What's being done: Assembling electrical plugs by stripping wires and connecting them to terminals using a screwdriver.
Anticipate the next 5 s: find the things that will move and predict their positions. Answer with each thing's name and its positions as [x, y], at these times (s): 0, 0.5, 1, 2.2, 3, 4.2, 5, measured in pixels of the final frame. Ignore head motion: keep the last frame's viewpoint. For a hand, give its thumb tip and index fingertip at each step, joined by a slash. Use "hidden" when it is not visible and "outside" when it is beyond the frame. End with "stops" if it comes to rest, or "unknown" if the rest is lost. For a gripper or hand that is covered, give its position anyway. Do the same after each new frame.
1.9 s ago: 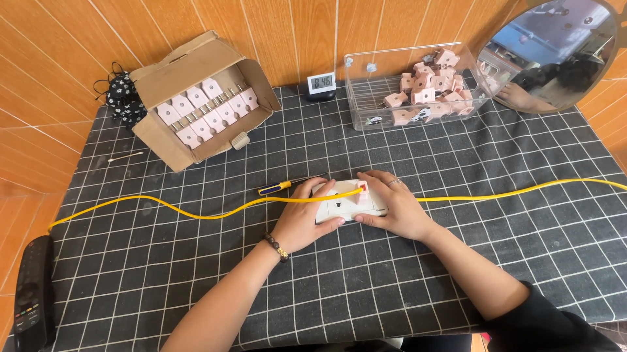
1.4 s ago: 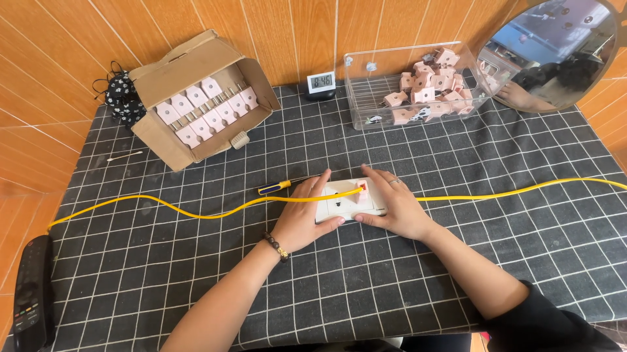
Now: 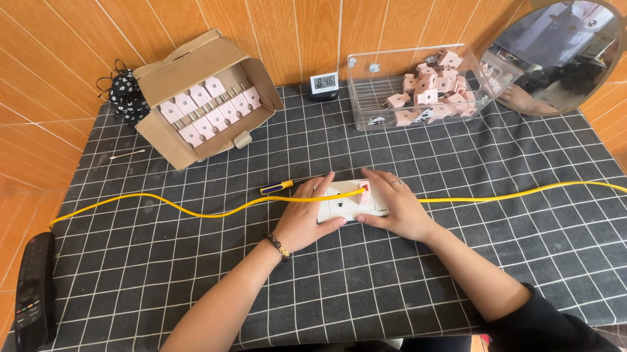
white power socket block: [351, 201] [351, 201] [351, 201] [350, 201] [378, 194] [502, 178] [502, 178]
pink plug housing: [363, 192] [363, 192] [363, 192] [363, 192] [331, 189] [375, 176] [372, 183]
yellow cable: [208, 216] [208, 216] [208, 216] [208, 216] [184, 230] [209, 204] [215, 211]
yellow and blue screwdriver: [287, 184] [287, 184] [287, 184] [287, 184] [287, 184] [287, 184] [308, 185]
left hand: [342, 219]/[333, 171] [342, 218]/[329, 169] [341, 220]/[334, 175] [341, 220]/[337, 181] [343, 217]/[350, 188] [345, 229]/[353, 222] [305, 190]/[312, 177]
right hand: [357, 222]/[363, 171] [356, 221]/[367, 164] [356, 222]/[363, 168] [357, 226]/[363, 172] [383, 218]/[394, 175] [381, 173]/[369, 172] [383, 173]/[360, 173]

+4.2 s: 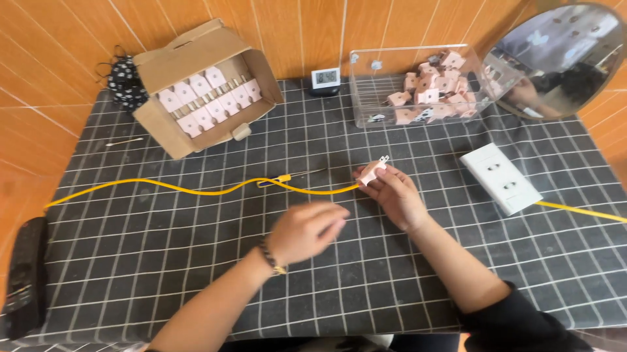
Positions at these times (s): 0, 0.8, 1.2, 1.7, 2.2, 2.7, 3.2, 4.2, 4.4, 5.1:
yellow and blue screwdriver: [284, 178] [306, 178] [318, 191] [323, 190] [322, 188] [322, 188] [319, 190] [325, 193] [323, 194] [321, 188]
left hand: [341, 223]/[348, 216] [302, 183]/[310, 170] [315, 196]/[323, 188] [317, 195]/[327, 187] [317, 191]/[324, 183] [316, 192]/[325, 181] [319, 194]/[321, 184] [321, 199]/[327, 189] [318, 195]/[323, 187] [316, 193]/[326, 177]
right hand: [379, 169]/[367, 167] [380, 169]/[358, 168] [380, 172]/[357, 170] [375, 174]/[363, 165] [370, 175]/[365, 163] [377, 170]/[366, 161] [384, 171]/[362, 162] [376, 174]/[367, 158] [372, 175]/[366, 158] [367, 176]/[367, 159]

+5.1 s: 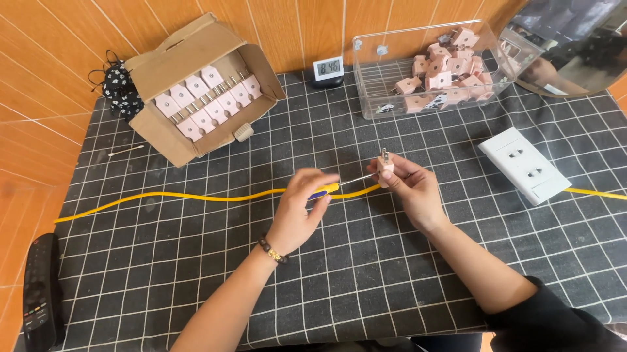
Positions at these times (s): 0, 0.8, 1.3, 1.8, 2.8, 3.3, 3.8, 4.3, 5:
pink plug housing: [386, 171] [383, 175] [381, 174] [382, 175] [379, 178] [382, 176] [382, 178] [386, 184] [384, 187]
yellow and blue screwdriver: [332, 187] [329, 186] [326, 187] [326, 187] [323, 190] [327, 186] [327, 192] [333, 202] [343, 221]
left hand: [327, 193]/[337, 175] [326, 189]/[332, 174] [318, 180]/[324, 174] [327, 186]/[326, 173] [311, 180]/[320, 182] [323, 190]/[329, 174] [317, 184]/[326, 187] [336, 206]/[338, 195] [342, 220]/[345, 212]
right hand: [381, 172]/[379, 152] [378, 175]/[378, 156] [377, 174]/[375, 158] [376, 174]/[375, 159] [374, 176]/[373, 162] [376, 173]/[376, 160] [376, 173]/[375, 162] [386, 167]/[382, 169] [386, 167]/[370, 166]

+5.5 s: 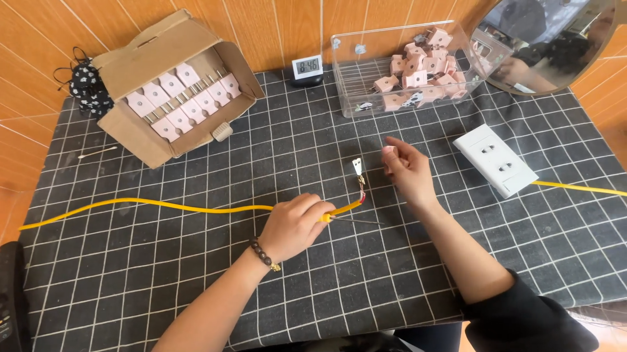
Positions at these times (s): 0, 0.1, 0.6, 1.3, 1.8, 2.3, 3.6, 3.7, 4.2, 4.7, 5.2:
yellow and blue screwdriver: [326, 217] [327, 216] [325, 215] [312, 186] [313, 187] [316, 186] [313, 191] [314, 187] [308, 190] [324, 214] [327, 219]
left hand: [327, 219]/[331, 210] [328, 220]/[333, 209] [326, 219]/[331, 209] [313, 193]/[313, 179] [311, 193]/[315, 182] [310, 194]/[323, 184] [311, 191]/[316, 187] [308, 194]/[318, 176] [302, 184]/[309, 181] [320, 213]/[323, 200] [325, 213]/[330, 205]
right hand: [384, 150]/[386, 142] [384, 156]/[395, 137] [364, 172]/[360, 170] [372, 163]/[367, 156] [371, 165]/[365, 160] [367, 169]/[363, 165] [365, 170]/[363, 164] [367, 167]/[364, 162] [363, 171]/[361, 165] [369, 165]/[364, 157] [373, 157]/[374, 150]

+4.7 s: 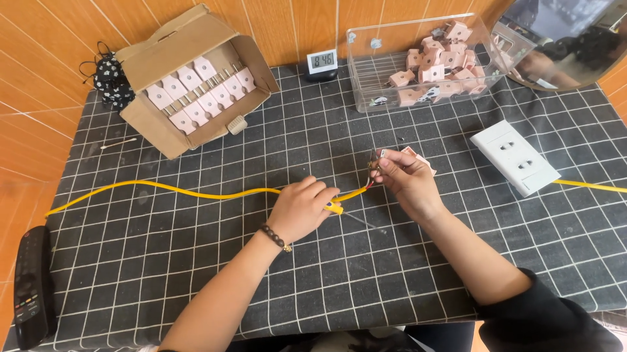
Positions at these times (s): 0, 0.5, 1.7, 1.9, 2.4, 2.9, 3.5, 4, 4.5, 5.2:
yellow and blue screwdriver: [335, 208] [339, 213] [321, 180] [322, 181] [322, 182] [320, 181] [316, 184] [320, 183] [328, 199] [337, 209]
left hand: [332, 207]/[335, 194] [337, 207]/[341, 199] [319, 185]/[325, 173] [320, 186]/[325, 176] [322, 188]/[327, 178] [321, 188]/[326, 172] [309, 177]/[317, 179] [318, 181]/[322, 177] [340, 208]/[333, 192] [331, 210]/[336, 202]
right hand: [382, 160]/[377, 152] [387, 152]/[387, 145] [382, 163]/[376, 161] [380, 164]/[376, 162] [380, 162]/[377, 160] [377, 163]/[376, 162] [373, 167]/[372, 166] [375, 164]/[374, 162] [379, 161]/[376, 160] [385, 162]/[381, 163]

